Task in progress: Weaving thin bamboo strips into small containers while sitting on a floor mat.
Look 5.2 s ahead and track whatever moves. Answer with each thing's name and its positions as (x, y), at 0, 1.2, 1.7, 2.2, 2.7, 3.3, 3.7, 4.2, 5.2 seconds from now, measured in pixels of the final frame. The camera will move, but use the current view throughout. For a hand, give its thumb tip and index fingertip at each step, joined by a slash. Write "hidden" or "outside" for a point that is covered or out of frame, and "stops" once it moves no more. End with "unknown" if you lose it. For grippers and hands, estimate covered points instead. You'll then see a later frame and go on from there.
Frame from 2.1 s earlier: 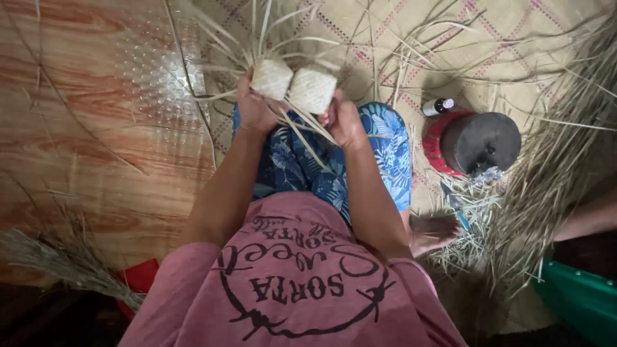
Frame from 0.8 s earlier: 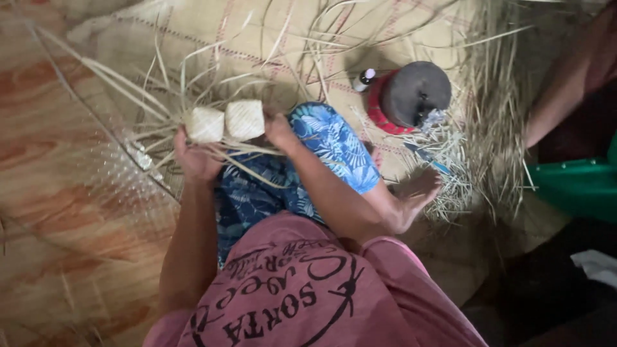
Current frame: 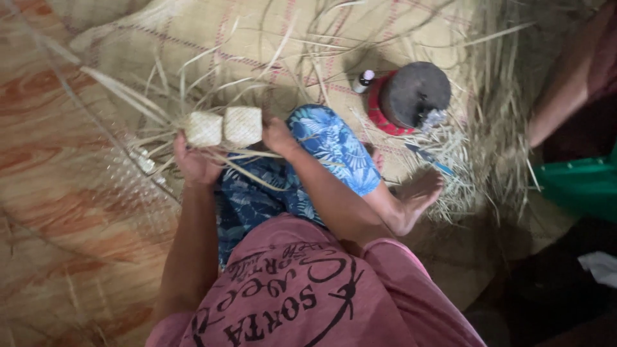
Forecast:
unfinished woven basket with loose strips: (203, 129) (204, 129) (204, 130) (204, 129) (200, 138) (198, 136) (194, 128) (191, 124) (197, 132)
finished small woven basket: (243, 125) (252, 123) (252, 124) (253, 122) (246, 128) (245, 131) (239, 128) (230, 129) (240, 132)
right hand: (253, 124)/(254, 126) (254, 130)/(249, 120) (251, 132)/(248, 119) (253, 132)/(253, 120) (272, 108)/(268, 109) (246, 155)/(249, 118) (238, 152)/(251, 117) (233, 152)/(247, 122) (235, 156)/(249, 115)

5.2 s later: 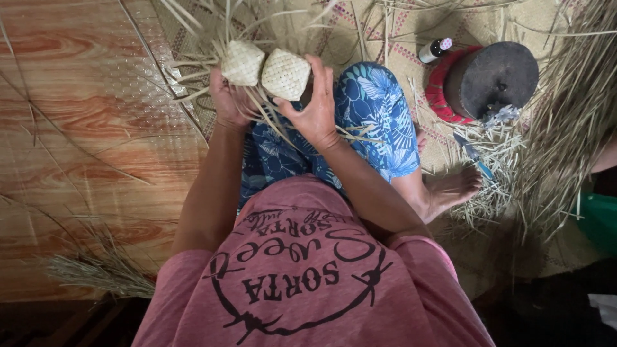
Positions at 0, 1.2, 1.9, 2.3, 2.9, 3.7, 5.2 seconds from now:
unfinished woven basket with loose strips: (242, 64) (255, 60) (241, 59) (228, 84) (234, 89) (255, 97) (235, 87)
finished small woven basket: (285, 75) (335, 10) (335, 10) (335, 10) (335, 10) outside (341, 17)
left hand: (222, 62)/(249, 49) (245, 77)/(251, 68) (98, 130)/(100, 138) (199, 102)/(197, 93) (211, 108)/(215, 112) (239, 124)/(242, 121) (217, 114)/(223, 111)
right hand: (280, 100)/(308, 56) (261, 69)/(291, 37) (245, 35)/(238, 42) (244, 65)/(239, 68) (244, 70)/(243, 72) (385, 17)/(377, 14) (373, 38)/(384, 21)

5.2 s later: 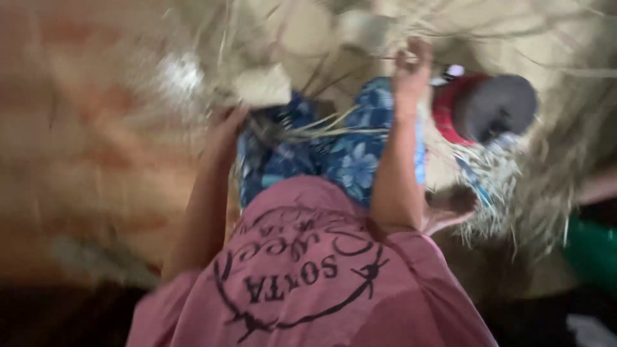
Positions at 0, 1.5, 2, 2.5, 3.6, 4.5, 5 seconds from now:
unfinished woven basket with loose strips: (262, 87) (346, 26) hidden hidden (244, 40) (258, 97) (263, 116)
finished small woven basket: (371, 32) (416, 69) stops
left hand: (242, 110)/(247, 109) (205, 99)/(210, 87) (281, 134)/(262, 109) (278, 133)/(260, 109) (184, 53)/(174, 32) outside (239, 128)/(245, 126)
right hand: (399, 55)/(413, 40) (359, 21)/(340, 16) unknown

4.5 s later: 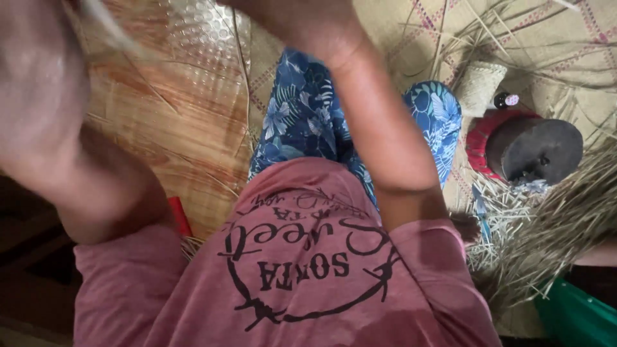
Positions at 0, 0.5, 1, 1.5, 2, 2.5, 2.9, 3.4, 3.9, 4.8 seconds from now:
unfinished woven basket with loose strips: (327, 61) (317, 83) (309, 91) (309, 96) (315, 98) (322, 93) (322, 94) (316, 94) (321, 93) (316, 102)
left hand: (31, 18)/outside (291, 88)/(296, 88) (293, 86)/(293, 87) (299, 98)/(301, 103) (300, 95)/(302, 92) (296, 98)/(303, 99) (300, 102)/(300, 113) (312, 106)/(304, 109) (311, 105)/(300, 90) (314, 117)/(305, 122)
right hand: (290, 37)/outside (332, 108)/(333, 72) (317, 93)/(314, 80) (303, 92)/(302, 81) (310, 90)/(306, 78) (310, 112)/(303, 109) (304, 121)/(302, 120) (318, 107)/(314, 95) (296, 116)/(293, 106) (300, 106)/(307, 103)

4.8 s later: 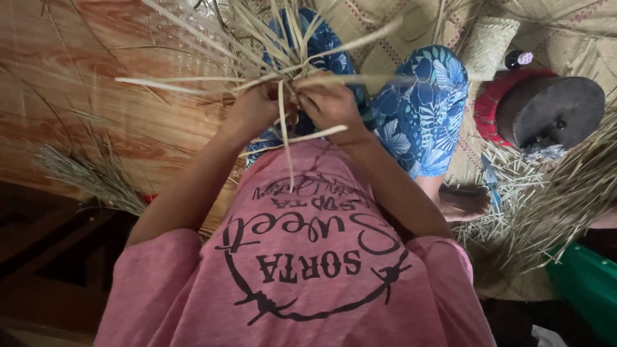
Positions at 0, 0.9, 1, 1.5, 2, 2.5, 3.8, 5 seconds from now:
unfinished woven basket with loose strips: (304, 87) (301, 94) (299, 93) (310, 97) (313, 97) (312, 98) (320, 93) (314, 83)
left hand: (303, 104)/(294, 109) (221, 131)/(214, 103) (282, 113)/(274, 98) (292, 101)/(295, 110) (290, 102)/(295, 106) (293, 103)/(295, 109) (300, 94)/(304, 90) (295, 90)/(298, 104)
right hand: (286, 93)/(295, 89) (295, 81)/(298, 79) (300, 84)/(299, 79) (305, 85)/(301, 78) (309, 89)/(300, 74) (299, 90)/(298, 79) (322, 83)/(318, 76) (311, 111)/(303, 105)

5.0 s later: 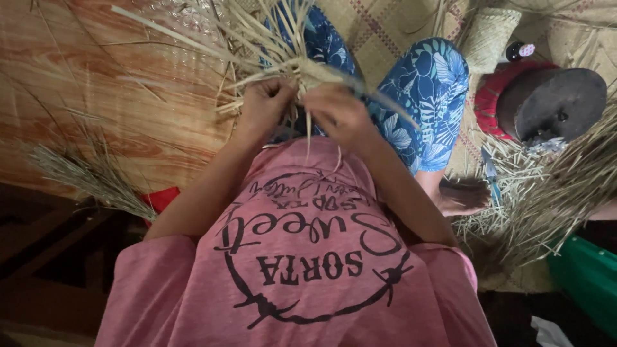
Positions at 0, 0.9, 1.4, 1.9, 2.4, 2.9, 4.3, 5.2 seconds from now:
unfinished woven basket with loose strips: (310, 81) (309, 92) (324, 97) (301, 102) (302, 98) (305, 99) (323, 110) (323, 111)
left hand: (291, 88)/(294, 103) (305, 92)/(302, 79) (302, 84)/(301, 101) (291, 116)/(290, 117) (286, 103)/(278, 99) (298, 104)/(299, 106) (302, 108)/(305, 115) (308, 108)/(301, 126)
right hand: (307, 110)/(299, 104) (308, 81)/(304, 82) (336, 83)/(323, 73) (303, 102)/(297, 102) (302, 100)/(301, 93) (294, 105)/(295, 94) (316, 94)/(314, 91) (299, 66)/(289, 61)

